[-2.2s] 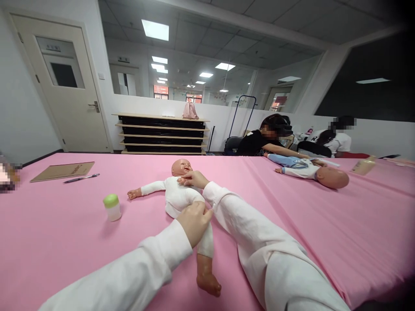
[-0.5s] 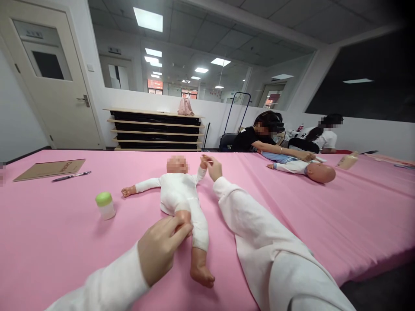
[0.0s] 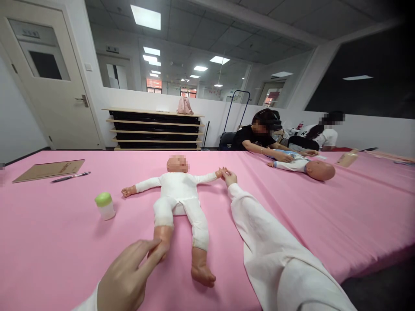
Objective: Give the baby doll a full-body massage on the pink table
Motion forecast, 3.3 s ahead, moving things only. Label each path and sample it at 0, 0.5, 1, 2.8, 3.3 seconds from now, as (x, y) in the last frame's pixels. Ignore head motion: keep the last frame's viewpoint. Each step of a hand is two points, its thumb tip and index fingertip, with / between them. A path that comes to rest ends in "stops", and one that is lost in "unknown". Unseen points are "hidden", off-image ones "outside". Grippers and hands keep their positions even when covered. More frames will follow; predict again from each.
left hand: (151, 258)/(168, 246) (191, 212)/(202, 212) (164, 279)/(173, 274) (154, 259)/(168, 247) (202, 204)/(202, 206)
right hand: (219, 169)/(221, 169) (177, 180)/(173, 178) (222, 175)/(222, 176) (216, 172)/(219, 168) (186, 179)/(182, 177)

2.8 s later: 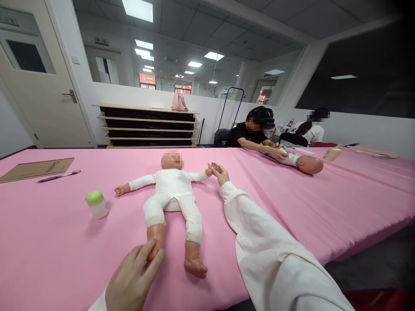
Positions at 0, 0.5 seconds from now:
left hand: (148, 253)/(162, 242) (197, 199)/(196, 201)
right hand: (210, 167)/(213, 164) (181, 176)/(177, 173)

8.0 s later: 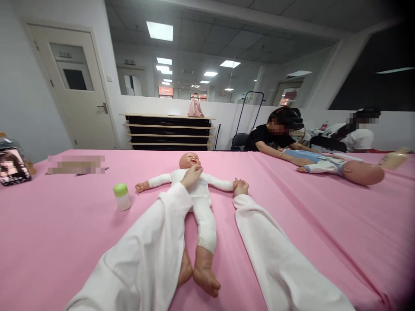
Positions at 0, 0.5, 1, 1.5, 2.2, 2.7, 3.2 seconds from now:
left hand: (193, 168)/(194, 166) (143, 182)/(136, 177) (145, 179)/(141, 172) (142, 175)/(139, 174) (148, 175)/(148, 173) stops
right hand: (237, 177)/(240, 178) (236, 181)/(236, 179) (156, 175)/(153, 169) (142, 175)/(141, 176) (146, 172)/(146, 174) (144, 177)/(145, 174) (147, 174)/(146, 177)

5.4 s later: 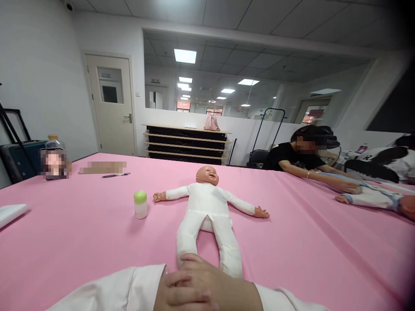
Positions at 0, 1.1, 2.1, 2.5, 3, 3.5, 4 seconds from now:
left hand: (192, 294)/(200, 276) (197, 299)/(200, 265) (199, 287)/(207, 267) (189, 280)/(204, 268) (204, 298)/(207, 267) (188, 274)/(200, 257) (203, 297)/(206, 264)

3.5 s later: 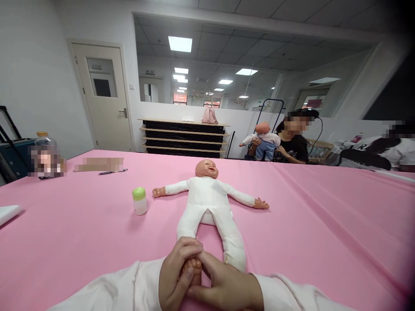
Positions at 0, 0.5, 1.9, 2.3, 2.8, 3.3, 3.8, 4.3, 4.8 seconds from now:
left hand: (191, 269)/(202, 252) (206, 291)/(208, 258) (204, 308)/(207, 262) (202, 282)/(201, 247) (201, 296)/(220, 270) outside/(286, 301) (273, 302)/(270, 263) outside/(270, 265) (262, 287)/(272, 273)
right hand: (190, 296)/(178, 258) (195, 267)/(184, 272) (190, 282)/(183, 278) (188, 279)/(181, 265) unknown

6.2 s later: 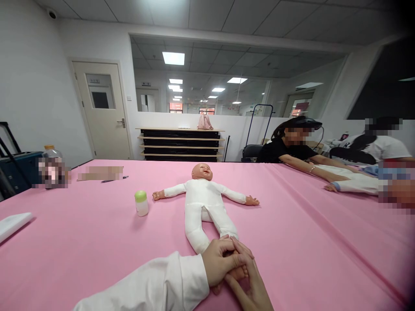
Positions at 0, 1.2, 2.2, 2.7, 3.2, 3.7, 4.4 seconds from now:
left hand: (248, 255)/(252, 259) (251, 276)/(257, 265) (251, 270)/(255, 263) (253, 271)/(254, 264) (249, 256)/(250, 265) (242, 268)/(249, 273) (236, 268)/(252, 277)
right hand: (229, 269)/(231, 241) (246, 266)/(236, 243) (242, 268)/(236, 243) (243, 269)/(236, 242) (229, 275)/(235, 243) (235, 274)/(235, 244) (267, 301)/(257, 267)

